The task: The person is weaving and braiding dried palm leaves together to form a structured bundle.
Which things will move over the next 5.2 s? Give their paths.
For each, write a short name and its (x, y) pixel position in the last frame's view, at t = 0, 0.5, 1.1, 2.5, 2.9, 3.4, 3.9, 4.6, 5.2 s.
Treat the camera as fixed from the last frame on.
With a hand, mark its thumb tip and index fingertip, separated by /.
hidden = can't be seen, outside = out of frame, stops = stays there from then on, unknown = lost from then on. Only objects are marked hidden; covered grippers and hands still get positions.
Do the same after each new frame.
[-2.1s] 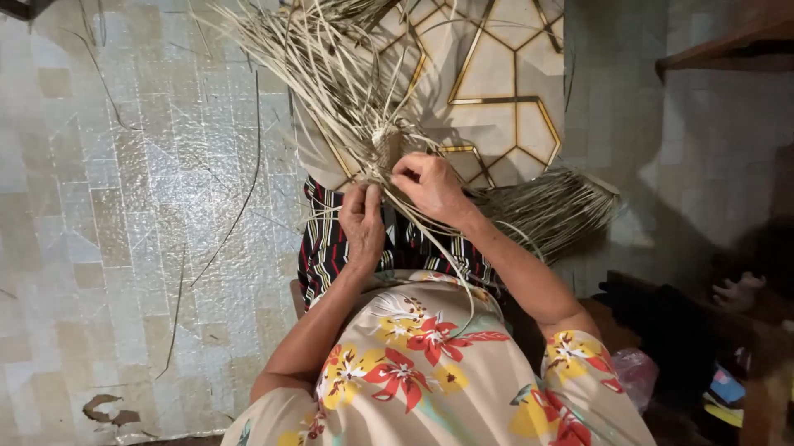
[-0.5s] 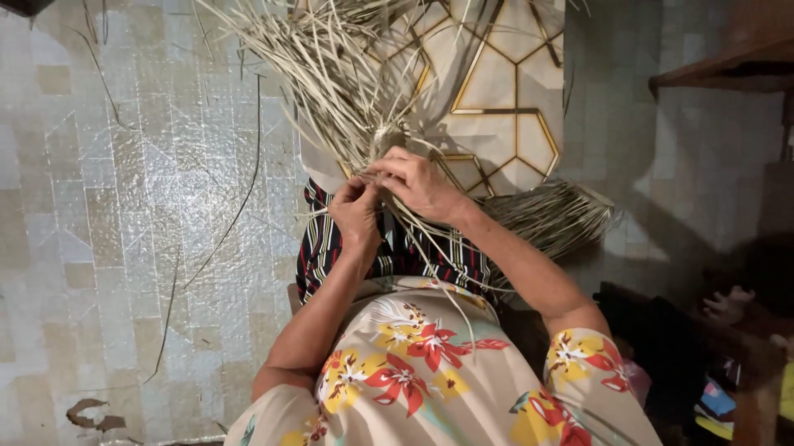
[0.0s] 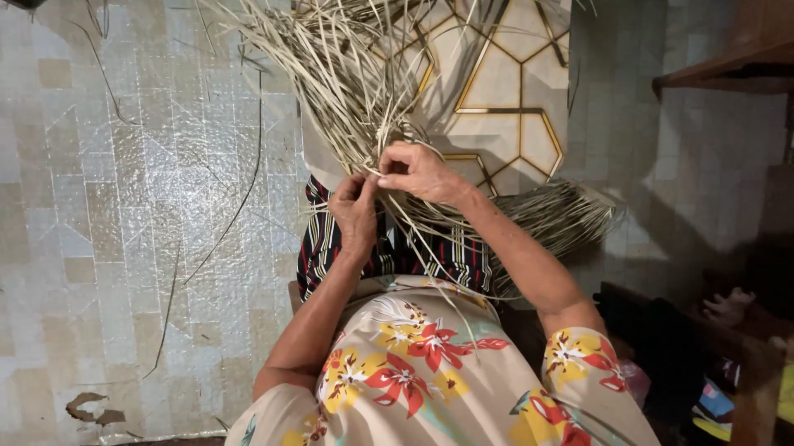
partly woven palm leaf bundle: (381, 130) (387, 138) (373, 141) (375, 139) (385, 141) (378, 147) (383, 147) (364, 150) (361, 157)
left hand: (379, 171)/(377, 178) (369, 174)/(376, 197) (426, 258)/(435, 253) outside (375, 187)/(363, 184) (376, 197)/(372, 196) (374, 194)/(372, 193) (357, 187)/(355, 183) (361, 190)/(354, 204)
right hand: (377, 186)/(379, 177) (340, 346)/(345, 346) (398, 189)/(389, 181) (421, 180)/(413, 173) (390, 202)/(399, 195) (389, 197)/(388, 199) (421, 320)/(422, 321) (401, 304)/(403, 287) (385, 235)/(386, 212)

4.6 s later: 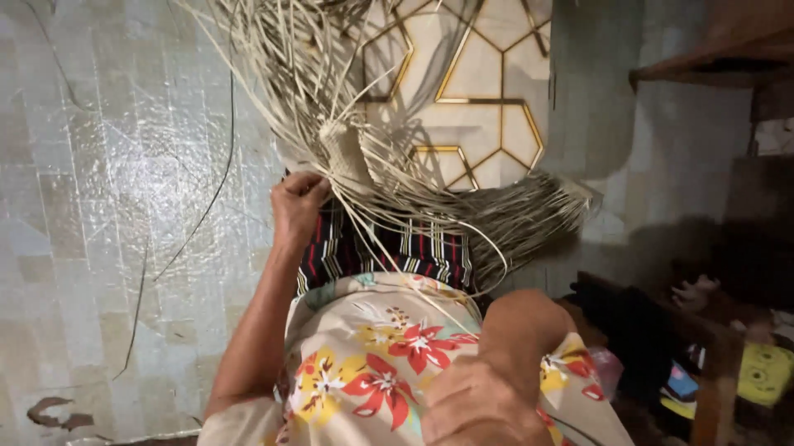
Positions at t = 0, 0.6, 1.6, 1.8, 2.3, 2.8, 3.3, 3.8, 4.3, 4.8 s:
left hand: (333, 183)/(330, 179) (337, 186)/(330, 201) (346, 197)/(345, 196) (347, 200)/(346, 205) (354, 200)/(353, 208) (357, 204)/(355, 218) (359, 200)/(357, 205) (349, 197)/(347, 200) stops
right hand: (377, 313)/(379, 294) (363, 234)/(363, 209) (360, 212)/(349, 216) (361, 207)/(356, 210) (365, 211)/(376, 204) (373, 214)/(376, 210) (363, 209)/(353, 206) (337, 193)/(330, 188) (350, 207)/(354, 199) (364, 205)/(373, 202)

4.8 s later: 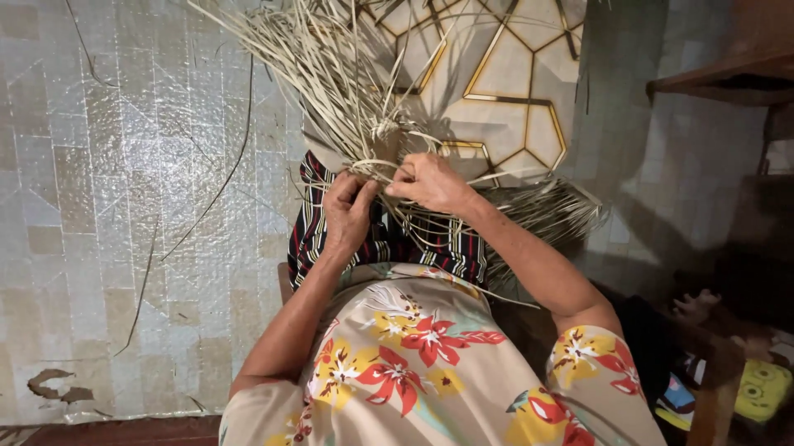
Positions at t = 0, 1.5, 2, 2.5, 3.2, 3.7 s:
partly woven palm leaf bundle: (377, 134) (371, 131) (376, 132) (368, 125) (357, 125) (365, 126)
left hand: (377, 180)/(373, 189) (370, 170)/(367, 184) (374, 174)/(369, 184) (376, 167)/(375, 177) stops
right hand: (392, 193)/(400, 191) (379, 181)/(382, 163) (385, 191)/(386, 189) (361, 181)/(359, 171) (357, 167)/(374, 160) (359, 171)/(372, 158)

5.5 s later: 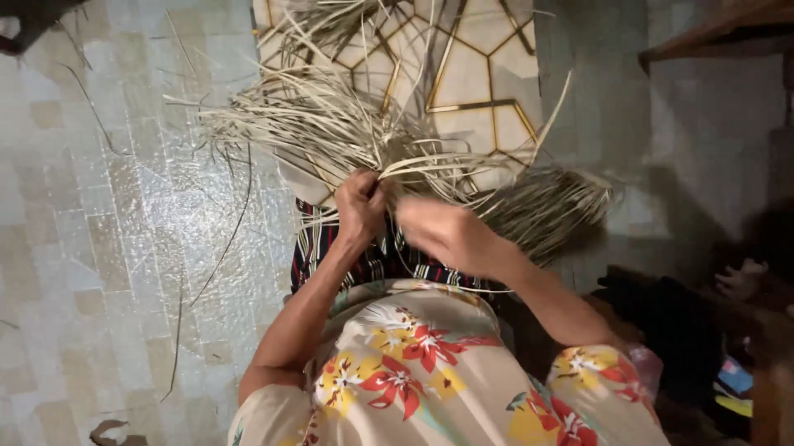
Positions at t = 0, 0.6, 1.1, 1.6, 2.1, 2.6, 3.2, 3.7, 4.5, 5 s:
partly woven palm leaf bundle: (382, 145) (382, 159) (363, 160) (356, 161) (349, 156) (341, 149) (345, 152) (347, 162) (339, 160) (335, 157)
left hand: (388, 183)/(383, 189) (278, 82)/(279, 86) (337, 209)/(336, 214) (369, 197)/(361, 194) (359, 193)/(347, 196) (349, 183)/(345, 194) (313, 188)/(327, 196) (342, 208)/(334, 207) (345, 213)/(344, 207) (348, 210)/(346, 209)
right hand: (404, 239)/(392, 221) (422, 206)/(424, 209) (394, 221)/(385, 193) (373, 205)/(369, 201) (361, 193)/(344, 184) (341, 195)/(344, 184) (316, 267)/(308, 259) (352, 218)/(370, 213) (334, 206)/(336, 206) (335, 212)/(337, 208)

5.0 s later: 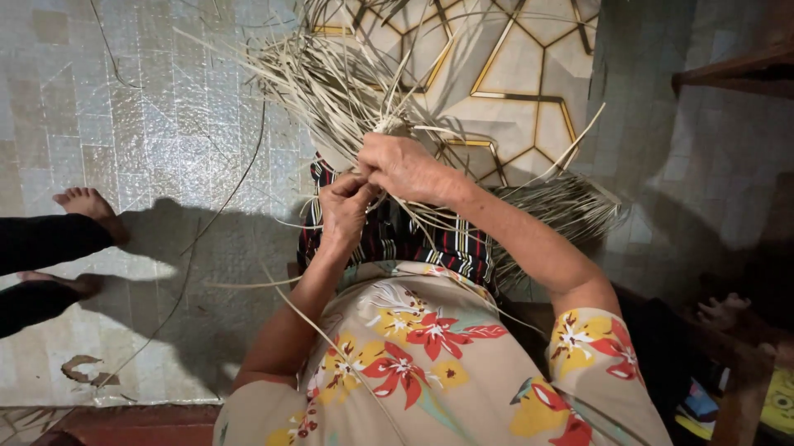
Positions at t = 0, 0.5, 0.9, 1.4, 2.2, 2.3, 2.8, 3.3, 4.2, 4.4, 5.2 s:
partly woven palm leaf bundle: (380, 126) (379, 128) (375, 125) (384, 130) (385, 136) (386, 137) (377, 130) (380, 136) (376, 135) (368, 133) (365, 133)
left hand: (383, 184)/(381, 183) (376, 184)/(376, 184) (384, 183)/(384, 188) (382, 177)/(383, 186) (377, 186)/(378, 182) (377, 185)/(377, 182) (380, 188)/(379, 194) (375, 182)/(378, 193) (387, 186)/(380, 187) (378, 181)/(376, 187) (367, 178)/(367, 192)
right hand: (369, 184)/(373, 180) (367, 178)/(369, 177) (362, 175)/(365, 173) (377, 202)/(378, 197) (386, 190)/(389, 195) (386, 194)/(389, 198) (360, 181)/(340, 171) (383, 204)/(390, 195) (373, 187)/(361, 187) (366, 181)/(365, 170) (373, 185)/(388, 173)

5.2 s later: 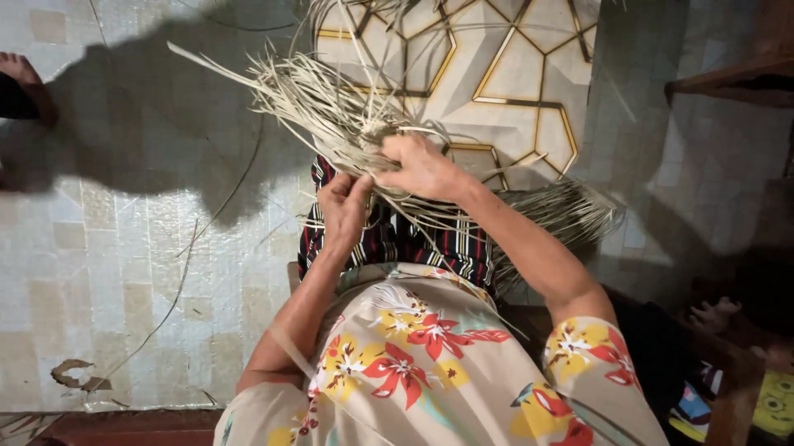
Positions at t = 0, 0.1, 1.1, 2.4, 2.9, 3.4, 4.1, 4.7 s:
partly woven palm leaf bundle: (370, 134) (372, 133) (377, 136) (353, 130) (373, 138) (380, 143) (399, 137) (433, 154)
left hand: (371, 178)/(370, 193) (364, 177)/(366, 192) (381, 181)/(378, 186) (381, 178)/(383, 186) (373, 169)/(377, 182) (371, 171)/(369, 174) (377, 163)/(373, 170) (325, 72)/(329, 88)
right hand: (377, 185)/(392, 174) (389, 184)/(403, 178) (379, 180)/(383, 190) (360, 172)/(368, 161) (399, 186)/(396, 178) (563, 149)/(589, 128) (412, 199)/(441, 177) (468, 217)/(471, 219)

